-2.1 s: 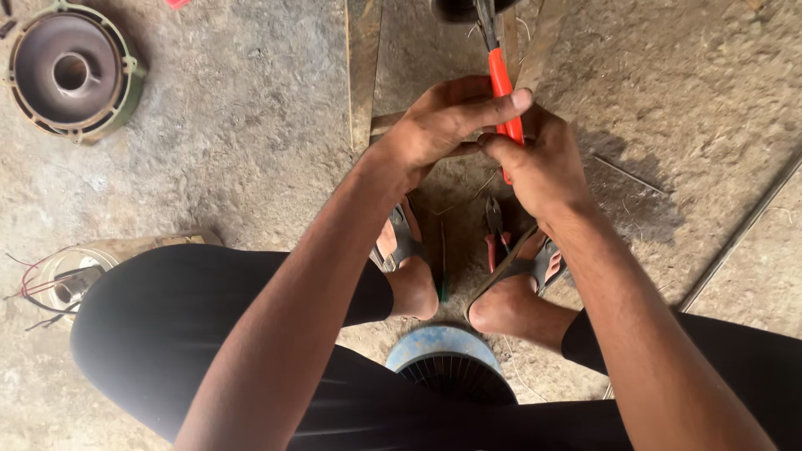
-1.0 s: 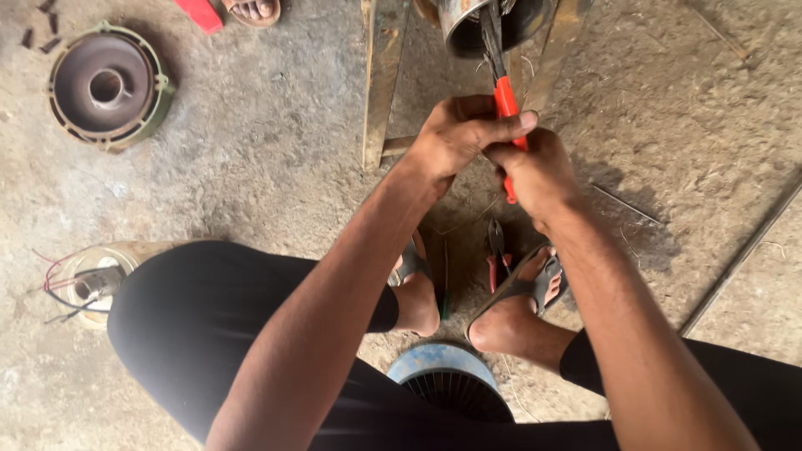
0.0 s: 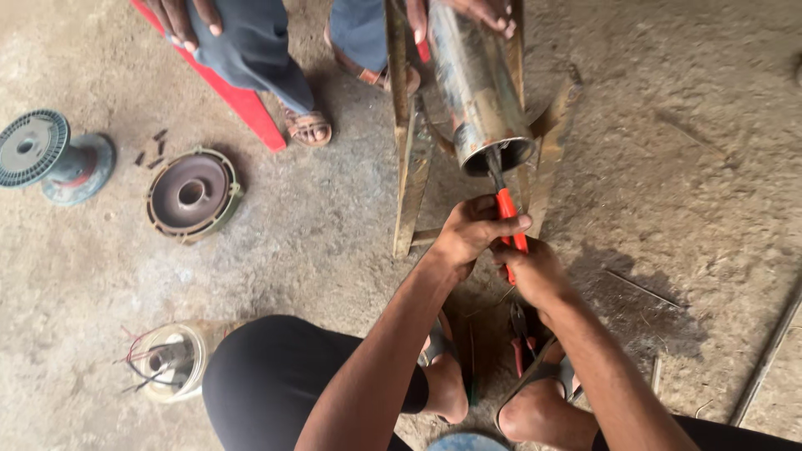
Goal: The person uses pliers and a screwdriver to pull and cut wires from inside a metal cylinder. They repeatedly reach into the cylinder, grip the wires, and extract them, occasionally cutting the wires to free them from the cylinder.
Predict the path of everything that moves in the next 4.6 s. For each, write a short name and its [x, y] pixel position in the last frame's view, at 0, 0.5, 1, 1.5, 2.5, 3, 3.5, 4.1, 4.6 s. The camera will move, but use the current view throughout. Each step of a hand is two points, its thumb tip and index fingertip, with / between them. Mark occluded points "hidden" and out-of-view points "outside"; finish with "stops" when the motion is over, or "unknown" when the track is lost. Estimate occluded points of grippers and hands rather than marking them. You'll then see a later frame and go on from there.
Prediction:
orange-handled cutting pliers: [505, 205] [509, 201] [506, 203] [507, 198] [493, 204] [493, 205] [494, 208] [486, 210] [487, 207]
left hand: [527, 223]/[521, 211] [532, 218]/[521, 216] [529, 226]/[523, 209] [530, 219]/[518, 207] [514, 231]/[503, 216] [515, 229]/[503, 217] [523, 228]/[506, 221] [505, 228]/[498, 212] [514, 229]/[489, 214]
right hand: [498, 252]/[498, 258] [508, 245]/[499, 251] [498, 246]/[498, 253] [500, 239]/[495, 245] [477, 247]/[475, 248] [483, 243]/[474, 246] [486, 251]/[475, 256] [471, 255]/[469, 236] [482, 254]/[468, 252]

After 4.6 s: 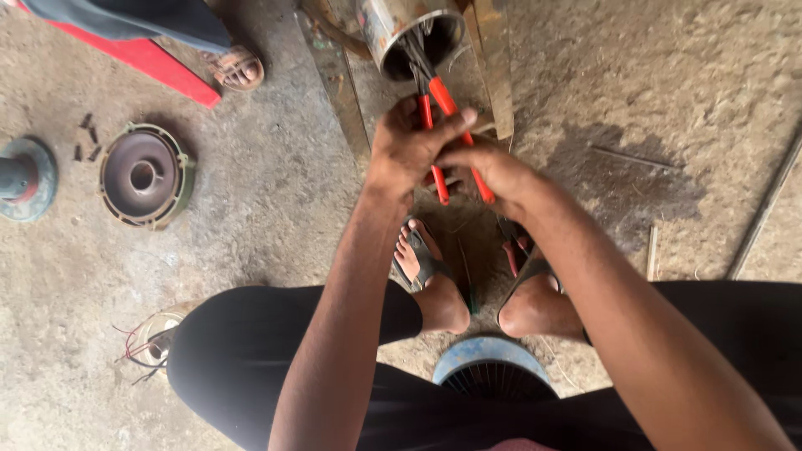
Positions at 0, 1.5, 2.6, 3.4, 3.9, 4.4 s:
orange-handled cutting pliers: [435, 100] [427, 104] [428, 103] [421, 121] [422, 111] [411, 119]
left hand: [465, 117]/[440, 108] [465, 113]/[442, 115] [461, 113]/[437, 108] [455, 140]/[428, 140] [460, 125]/[440, 120] [441, 135]/[424, 123]
right hand: [442, 156]/[431, 157] [433, 138]/[411, 144] [437, 152]/[421, 157] [419, 178]/[405, 179] [425, 162]/[417, 151] [403, 170]/[403, 175]

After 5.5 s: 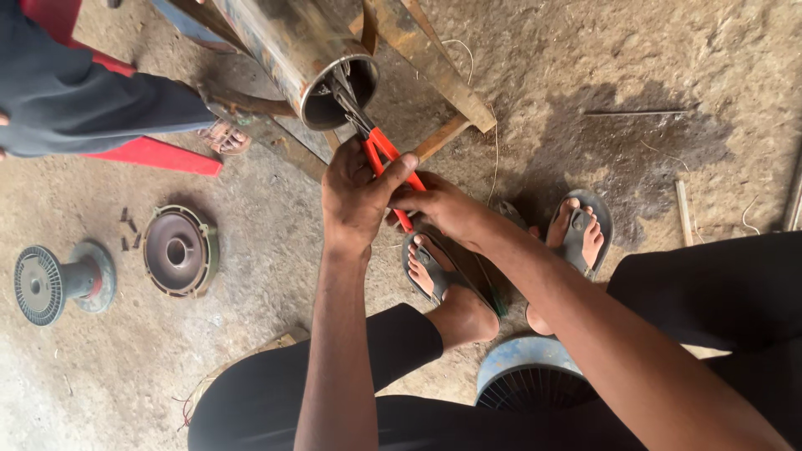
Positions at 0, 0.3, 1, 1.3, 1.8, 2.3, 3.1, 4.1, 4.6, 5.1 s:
orange-handled cutting pliers: [377, 147] [376, 135] [473, 213] [466, 234] [475, 235] [490, 227] [502, 215] [514, 218] [521, 191] [539, 205]
left hand: [406, 161]/[384, 145] [403, 147]/[384, 139] [399, 111]/[326, 49] [400, 127]/[334, 77] [383, 131]/[331, 80] [349, 150]/[344, 73] [338, 142]/[349, 74] [452, 47]/[368, 40] [475, 32]/[373, 37] [437, 61]/[346, 48]
right hand: [392, 197]/[385, 185] [386, 197]/[385, 192] [463, 250]/[475, 239] [460, 267]/[474, 251] [464, 269]/[480, 255] [471, 264]/[484, 260] [480, 251]/[489, 241] [489, 253]/[498, 241] [490, 231]/[493, 220] [505, 235]/[517, 234]

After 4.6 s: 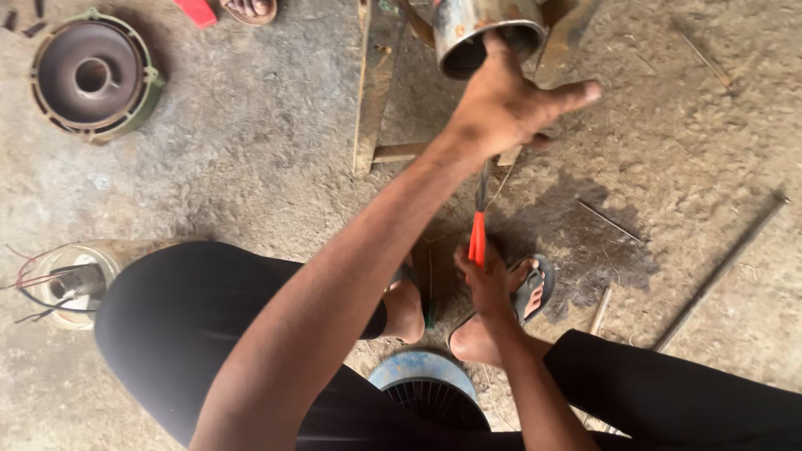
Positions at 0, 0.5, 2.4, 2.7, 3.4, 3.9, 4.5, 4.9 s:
orange-handled cutting pliers: [477, 231] [483, 251] [467, 260] [478, 242] stops
green-handled screwdriver: [431, 301] [431, 301] [431, 301] [459, 230] [464, 173] [484, 135] [484, 104] [473, 102]
left hand: [595, 92]/[494, 27] [579, 96]/[491, 21] unknown
right hand: [458, 253]/[461, 244] [464, 262]/[469, 266] [415, 286]/[424, 263] [439, 254]/[453, 231] [443, 198]/[442, 166] [470, 155]/[486, 117] [488, 104]/[480, 89] [463, 104]/[462, 113]

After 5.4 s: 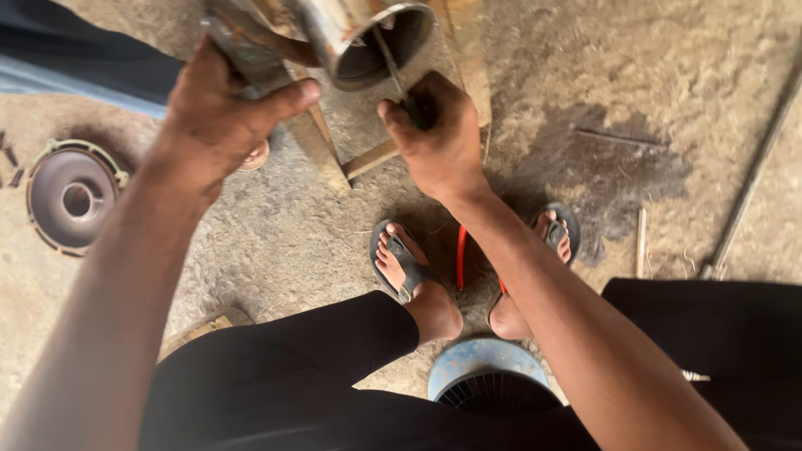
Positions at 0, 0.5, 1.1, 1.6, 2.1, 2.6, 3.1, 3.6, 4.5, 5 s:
green-handled screwdriver: [406, 99] [408, 104] [393, 99] [399, 95] [393, 91] [399, 99] [393, 88] [385, 94] [386, 95] [392, 90]
left hand: [317, 93]/[271, 39] [313, 75]/[288, 57] [309, 80]/[276, 42] [305, 82]/[282, 45] [309, 79]/[270, 35] [297, 51]/[243, 22] [289, 54]/[246, 28] [285, 59]/[252, 55] [285, 57]/[254, 56] [289, 53]/[257, 29]
right hand: [390, 104]/[405, 117] [389, 113]/[406, 121] [381, 112]/[376, 117] [389, 98]/[379, 113] [375, 101]/[388, 82] [381, 108]/[395, 92] [403, 107]/[392, 105] [394, 105]/[395, 91] [392, 102]/[397, 84] [396, 96]/[398, 77]

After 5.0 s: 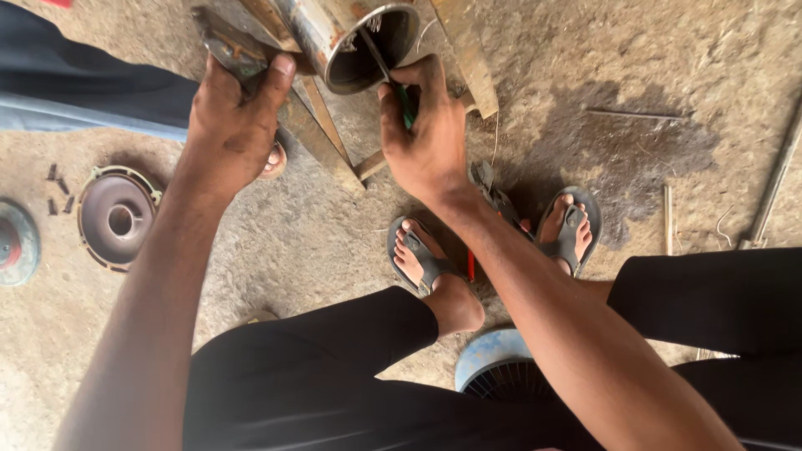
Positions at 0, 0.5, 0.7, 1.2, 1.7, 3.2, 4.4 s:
green-handled screwdriver: [392, 84] [393, 84] [391, 84] [394, 83] [405, 75] [410, 55] [479, 218]
left hand: [289, 58]/[260, 40] [290, 53]/[266, 51] [284, 55]/[263, 57] [286, 55]/[257, 52] [304, 49]/[260, 38] [319, 18]/[254, 24] [292, 42]/[253, 40]
right hand: [396, 89]/[396, 70] [381, 94]/[393, 96] [377, 104]/[384, 121] [380, 97]/[392, 115] [384, 90]/[404, 104] [368, 35]/[387, 40] [459, 227]/[478, 223]

